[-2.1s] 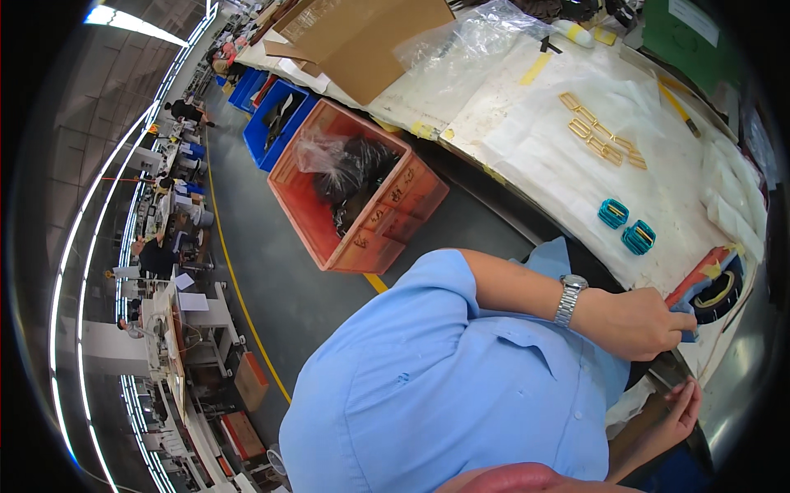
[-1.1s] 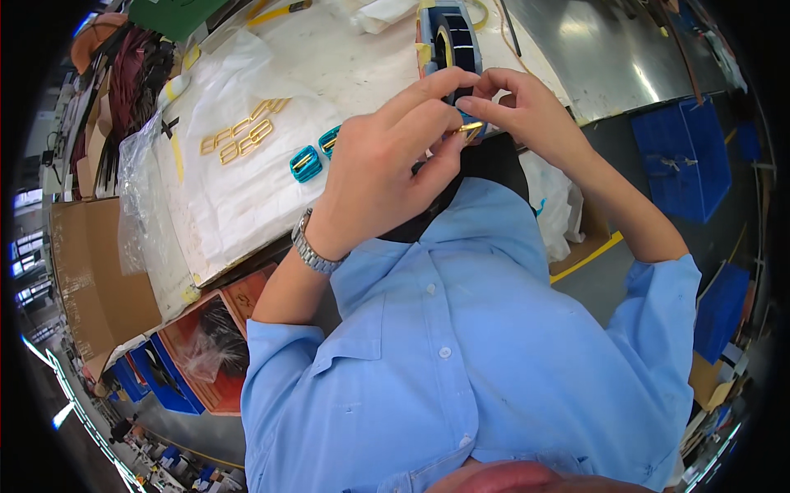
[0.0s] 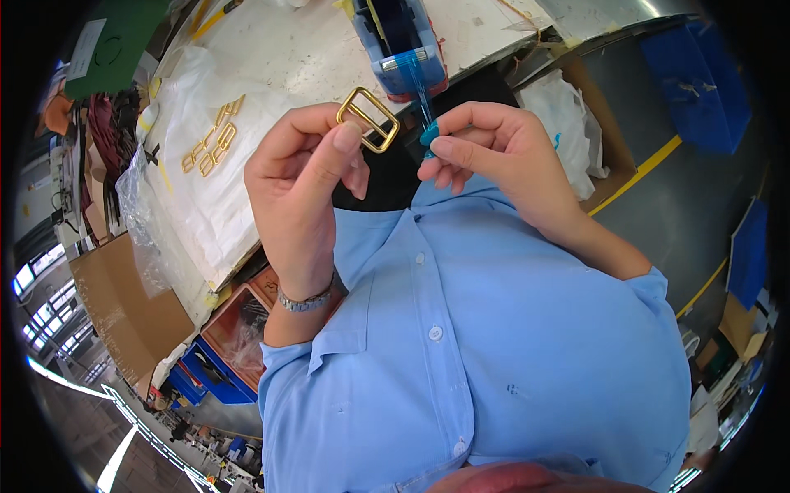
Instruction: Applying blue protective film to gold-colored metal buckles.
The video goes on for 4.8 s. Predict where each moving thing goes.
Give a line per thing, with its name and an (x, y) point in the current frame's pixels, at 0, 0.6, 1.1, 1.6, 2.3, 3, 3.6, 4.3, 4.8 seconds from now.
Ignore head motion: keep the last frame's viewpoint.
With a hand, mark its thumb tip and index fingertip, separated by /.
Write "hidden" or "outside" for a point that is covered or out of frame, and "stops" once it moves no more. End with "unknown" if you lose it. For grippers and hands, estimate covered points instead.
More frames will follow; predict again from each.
gold metal buckle: (368, 120) (404, 137) (404, 133) (405, 131) (411, 130) (414, 118) stops
blue protective film strip: (423, 108) (414, 107) (409, 98) (407, 94) (412, 91) (406, 79) stops
left hand: (344, 124)/(351, 118) (405, 158)/(393, 150) (405, 153)/(394, 147) (403, 150)/(396, 147) (408, 149)/(401, 141) (403, 121)/(404, 120) (399, 113)/(402, 109) stops
right hand: (440, 141)/(435, 144) (432, 149)/(411, 142) (431, 168)/(408, 120) (426, 164)/(413, 109) (439, 126)/(409, 137) (426, 148)/(409, 145) (427, 150)/(406, 139) (438, 155)/(429, 131) (442, 144)/(435, 152)

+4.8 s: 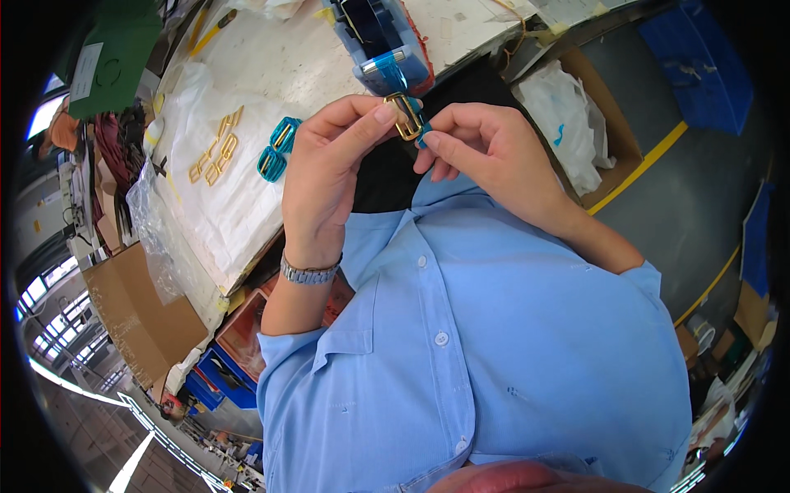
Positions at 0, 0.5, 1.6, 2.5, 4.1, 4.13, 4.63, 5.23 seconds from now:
gold metal buckle: (405, 117) (410, 127) (407, 131) (413, 131) (403, 115) (403, 115) (405, 106) (397, 95)
left hand: (382, 108)/(395, 107) (385, 116)/(400, 120) (388, 117)/(404, 122) (399, 125)/(426, 126) (394, 118)/(412, 124) (394, 117)/(411, 124) (400, 114)/(416, 126) (407, 122)/(400, 110)
right hand: (431, 139)/(426, 148) (433, 143)/(421, 152) (431, 131)/(414, 154) (443, 138)/(424, 152) (395, 146)/(404, 97) (395, 146)/(403, 98) (398, 132)/(397, 91) (395, 113)/(391, 105)

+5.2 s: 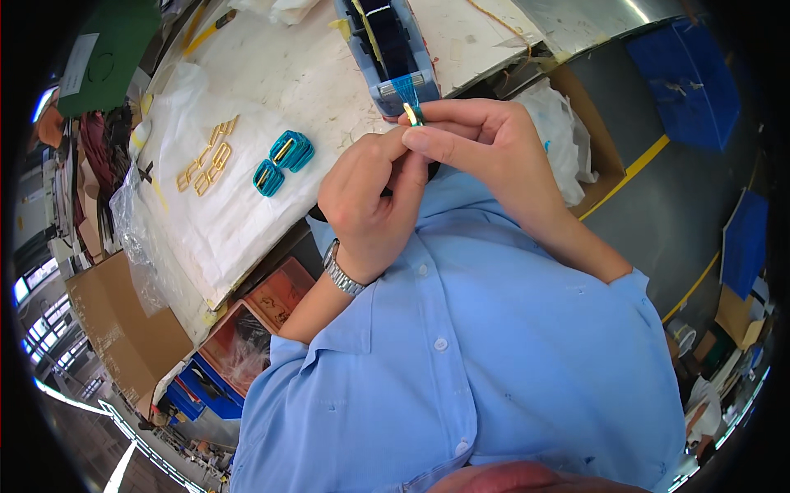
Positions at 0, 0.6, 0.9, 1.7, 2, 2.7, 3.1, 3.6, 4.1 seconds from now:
gold metal buckle: (412, 117) (415, 136) (410, 130) (407, 135) (406, 127) (407, 120) (405, 111) (417, 147) (410, 168)
left hand: (419, 145)/(415, 133) (412, 139)/(415, 149) (402, 124)/(403, 142) (395, 120)/(395, 139) (399, 153)/(393, 119) (402, 144)/(406, 107) (406, 141)/(403, 133) (410, 157)/(417, 158) (396, 172)/(406, 172)
right hand: (413, 137)/(404, 126) (428, 165)/(410, 162) (433, 168)/(416, 130) (411, 167)/(401, 132) (407, 149)/(402, 133) (404, 133)/(396, 118) (406, 126)/(400, 120) (431, 161)/(425, 157) (420, 166)/(422, 173)

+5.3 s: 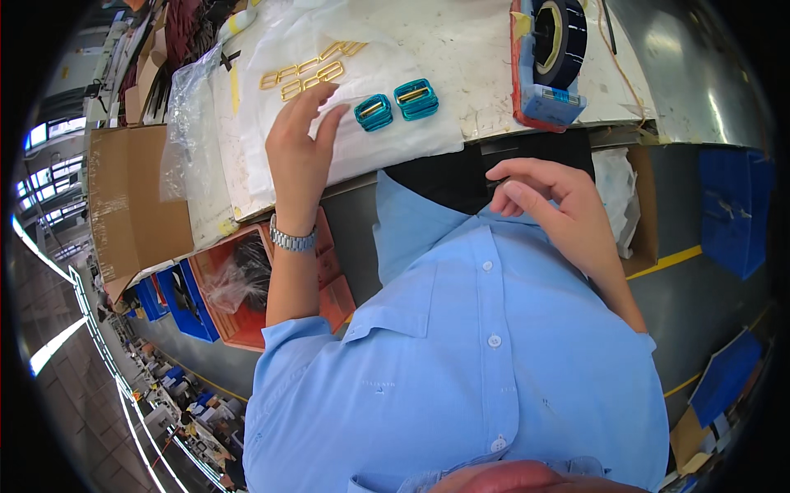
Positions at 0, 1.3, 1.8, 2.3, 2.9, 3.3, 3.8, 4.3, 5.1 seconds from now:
gold metal buckle: (330, 71) (587, 24) (546, 147) (539, 191) (542, 181) (540, 177) (541, 164) (545, 161) (537, 155)
blue protective film strip: (559, 95) (548, 89) (557, 170) (553, 164) (555, 143) (552, 132) (551, 119) (552, 114) (549, 112)
left hand: (348, 105)/(335, 90) (585, 18)/(580, 19) (516, 129)/(517, 124) (519, 204)/(522, 191) (524, 190)/(525, 180) (523, 185)/(522, 177) (519, 146)/(520, 146) (524, 133)/(529, 138) (519, 132)/(532, 135)
right hand: (509, 190)/(492, 183) (543, 90)/(550, 84) (552, 204)/(545, 205) (546, 212)/(525, 194) (545, 210)/(528, 173) (541, 210)/(524, 171) (541, 203)/(524, 164) (545, 195)/(527, 165) (523, 185)/(547, 121)

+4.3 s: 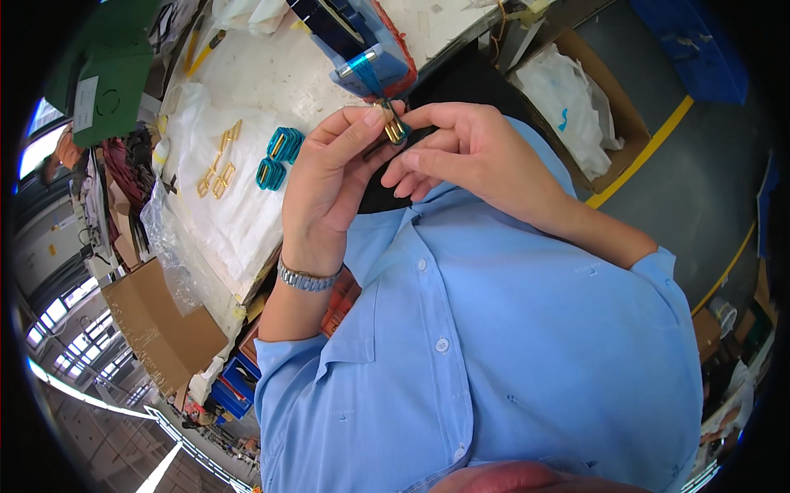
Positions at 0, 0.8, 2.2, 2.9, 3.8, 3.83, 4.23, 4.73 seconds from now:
gold metal buckle: (393, 124) (387, 124) (392, 95) (390, 111) (387, 97) (387, 97) (391, 110) (390, 100)
left hand: (367, 113)/(381, 112) (358, 116)/(382, 106) (395, 126)/(375, 110) (397, 131)/(386, 131) (395, 125)/(385, 127) (394, 125)/(384, 127) (402, 135)/(393, 134) (385, 97)/(389, 103)
right hand: (411, 154)/(392, 136) (394, 158)/(388, 84) (383, 113)/(373, 87) (382, 128)/(366, 92) (377, 110)/(368, 92) (376, 110)/(368, 93) (385, 115)/(385, 129) (380, 78)/(386, 110)

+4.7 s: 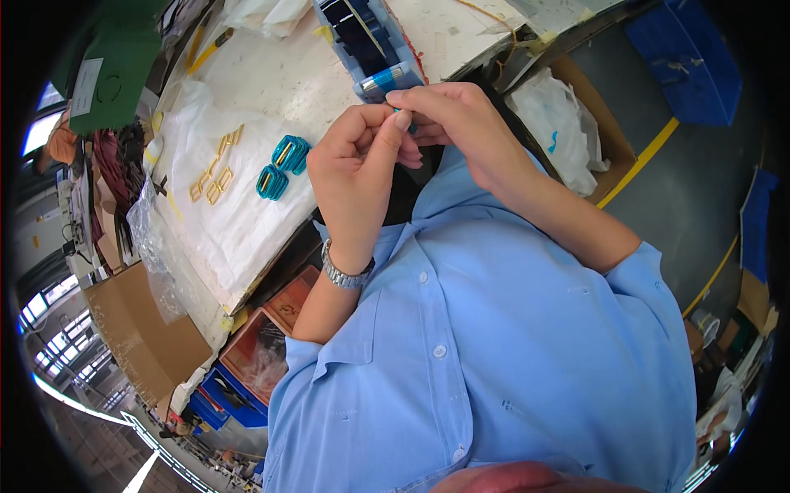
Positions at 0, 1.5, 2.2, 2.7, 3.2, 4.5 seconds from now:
gold metal buckle: (401, 117) (409, 170) (342, 194) (264, 181) stops
gold metal buckle: (223, 180) (223, 180) (223, 180) (223, 180) (223, 177) (335, 72)
left hand: (401, 114)/(403, 120) (394, 156)/(390, 153) (355, 207)/(338, 179) (274, 188)/(260, 171) (230, 182)/(226, 176) (301, 83)/(306, 65)
right hand: (399, 95)/(400, 127) (414, 185)/(404, 146) (359, 177)/(364, 189) (365, 193)/(359, 194) (433, 102)/(418, 105) (391, 68)/(404, 58)

